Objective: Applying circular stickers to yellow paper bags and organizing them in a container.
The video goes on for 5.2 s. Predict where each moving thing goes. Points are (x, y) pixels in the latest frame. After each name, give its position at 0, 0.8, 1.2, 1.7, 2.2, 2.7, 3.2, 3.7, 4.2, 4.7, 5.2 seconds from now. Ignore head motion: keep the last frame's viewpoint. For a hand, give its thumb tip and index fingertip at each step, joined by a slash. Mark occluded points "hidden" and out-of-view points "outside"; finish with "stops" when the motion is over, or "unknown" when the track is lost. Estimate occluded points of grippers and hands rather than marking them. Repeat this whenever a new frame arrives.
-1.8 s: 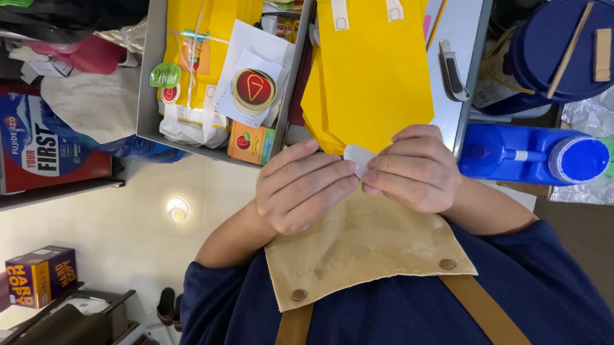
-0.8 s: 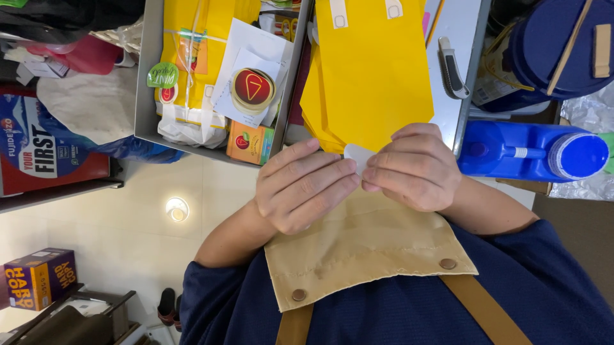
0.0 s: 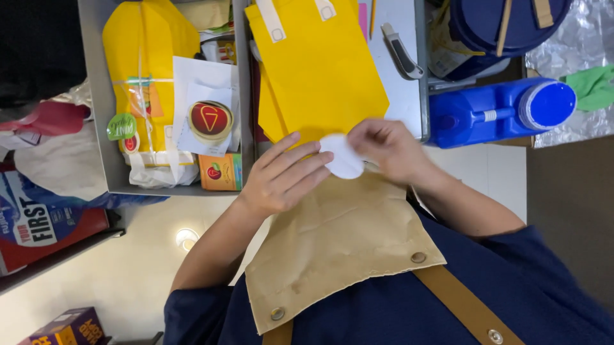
round red logo sticker: (338, 158) (332, 126) (329, 119) (324, 81) (325, 78) stops
left hand: (331, 169)/(329, 169) (320, 107)/(314, 107) (317, 109)/(314, 107) (299, 76)/(298, 86) (303, 69)/(299, 81) stops
right hand: (353, 143)/(349, 143) (360, 113)/(359, 107) (344, 105)/(344, 96) (338, 64)/(338, 70) (332, 60)/(341, 64) (335, 55)/(341, 61) (330, 55)/(339, 60) stops

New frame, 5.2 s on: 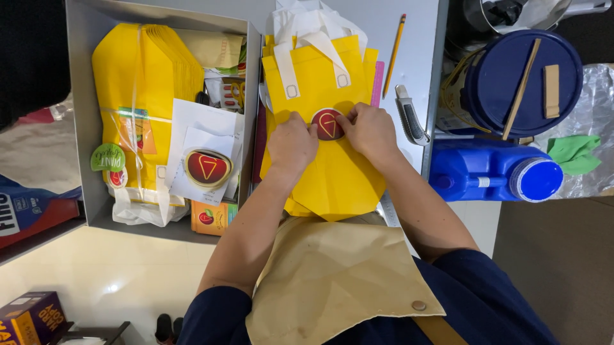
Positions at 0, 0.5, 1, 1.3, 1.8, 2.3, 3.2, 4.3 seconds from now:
left hand: (315, 127)/(305, 132) (314, 147)/(298, 128) (310, 155)/(294, 128) (313, 156)/(294, 128) (313, 157)/(295, 130) (313, 156)/(295, 131) (310, 157)/(296, 131) (313, 162)/(296, 134)
right hand: (338, 117)/(348, 122) (326, 150)/(318, 135) (313, 173)/(310, 140) (300, 164)/(305, 127) (303, 170)/(318, 131) (316, 173)/(328, 136) (306, 155)/(323, 118) (307, 168)/(314, 136)

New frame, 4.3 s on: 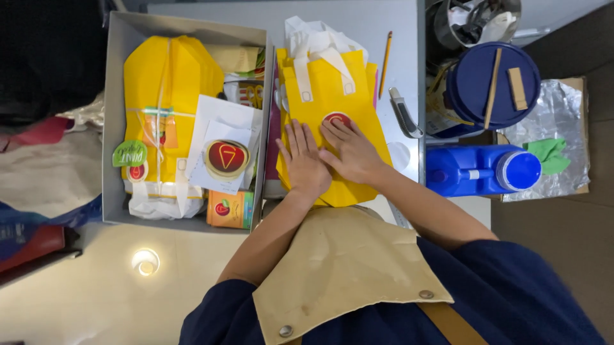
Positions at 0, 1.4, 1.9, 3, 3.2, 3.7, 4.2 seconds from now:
round red logo sticker: (336, 124) (336, 124) (336, 124) (343, 126) (345, 122) (346, 142) (357, 144)
yellow bag with white handles: (336, 125) (336, 125) (336, 125) (338, 126) (338, 122) (342, 125) (352, 125)
left hand: (322, 149)/(306, 125) (321, 147)/(306, 124) (321, 147)/(307, 124) (321, 149)/(307, 124) (316, 144)/(278, 115) (323, 143)/(307, 129) (334, 153)/(319, 136)
right hand: (318, 154)/(321, 128) (324, 161)/(326, 134) (337, 161)/(338, 137) (353, 136)/(373, 116) (358, 129)/(383, 111) (343, 144)/(380, 124) (359, 136)/(391, 129)

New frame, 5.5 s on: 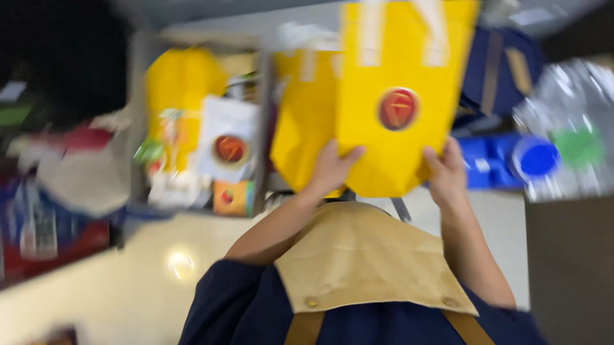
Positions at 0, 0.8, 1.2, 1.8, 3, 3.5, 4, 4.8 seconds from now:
round red logo sticker: (398, 108) (153, 107) (166, 114) (160, 120) stops
yellow bag with white handles: (398, 98) (155, 108) (167, 117) (160, 121) stops
round red logo sticker: (228, 149) (228, 149) (228, 149) (228, 149) (231, 149) (281, 205) stops
left hand: (374, 145)/(355, 140) (117, 147)/(121, 151) (130, 136)/(125, 142) (223, 158)/(214, 150) (222, 152)/(220, 149) (275, 189)/(272, 186) (275, 192)/(275, 191) (276, 197)/(275, 200)
right hand: (427, 145)/(435, 131) (353, 154)/(346, 148) (350, 158)/(342, 155) (316, 175)/(317, 163) (322, 173)/(323, 162) (283, 184)/(282, 181) (285, 188)/(285, 190) (285, 202)/(284, 197)

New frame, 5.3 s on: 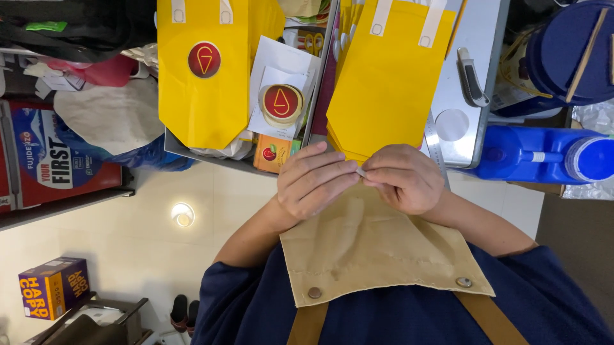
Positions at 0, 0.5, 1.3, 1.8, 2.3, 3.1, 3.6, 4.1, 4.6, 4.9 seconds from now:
round red logo sticker: (361, 173) (363, 173) (365, 172) (389, 173) (395, 173) (401, 183) (380, 134) (402, 127) (397, 114) (408, 100)
white round sticker backing: (361, 172) (363, 171) (364, 170) (383, 171) (399, 162) (404, 174) (454, 120) stops
left hand: (350, 178)/(360, 178) (352, 178)/(364, 175) (356, 174)/(366, 174) (372, 166)/(371, 165) (401, 158)/(401, 157) (407, 169)/(410, 166) (365, 117)/(356, 122) (389, 113)/(389, 109) (385, 100)/(379, 82) (364, 122)/(343, 87)
right hand: (360, 178)/(362, 168) (359, 178)/(367, 167) (363, 172)/(370, 164) (367, 176)/(372, 163) (389, 171)/(394, 163) (401, 168)/(399, 170) (449, 136)/(456, 130) (436, 128)/(438, 118) (411, 114)/(423, 110) (425, 101)/(434, 98)

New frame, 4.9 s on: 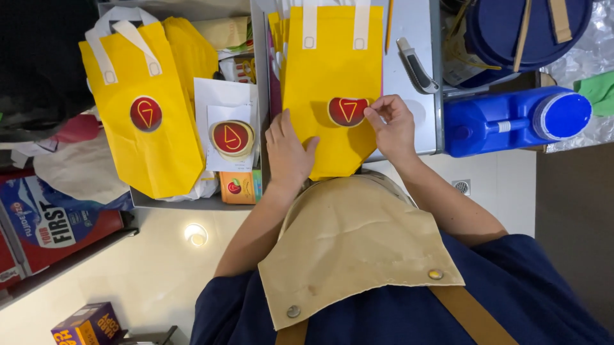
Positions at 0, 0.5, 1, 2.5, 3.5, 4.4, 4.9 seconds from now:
round red logo sticker: (347, 111) (344, 132) (341, 158) (330, 120) stops
yellow bag with white handles: (332, 91) (326, 103) (330, 119) stops
left hand: (315, 138)/(285, 109) (311, 152)/(293, 125) (327, 179)/(313, 155) (314, 118)/(311, 125) stops
right hand: (364, 108)/(372, 104) (364, 130)/(370, 127) (359, 153)/(360, 146) (345, 107)/(350, 112) (343, 116)/(350, 117) (342, 112)/(348, 117) (341, 110)/(346, 116)

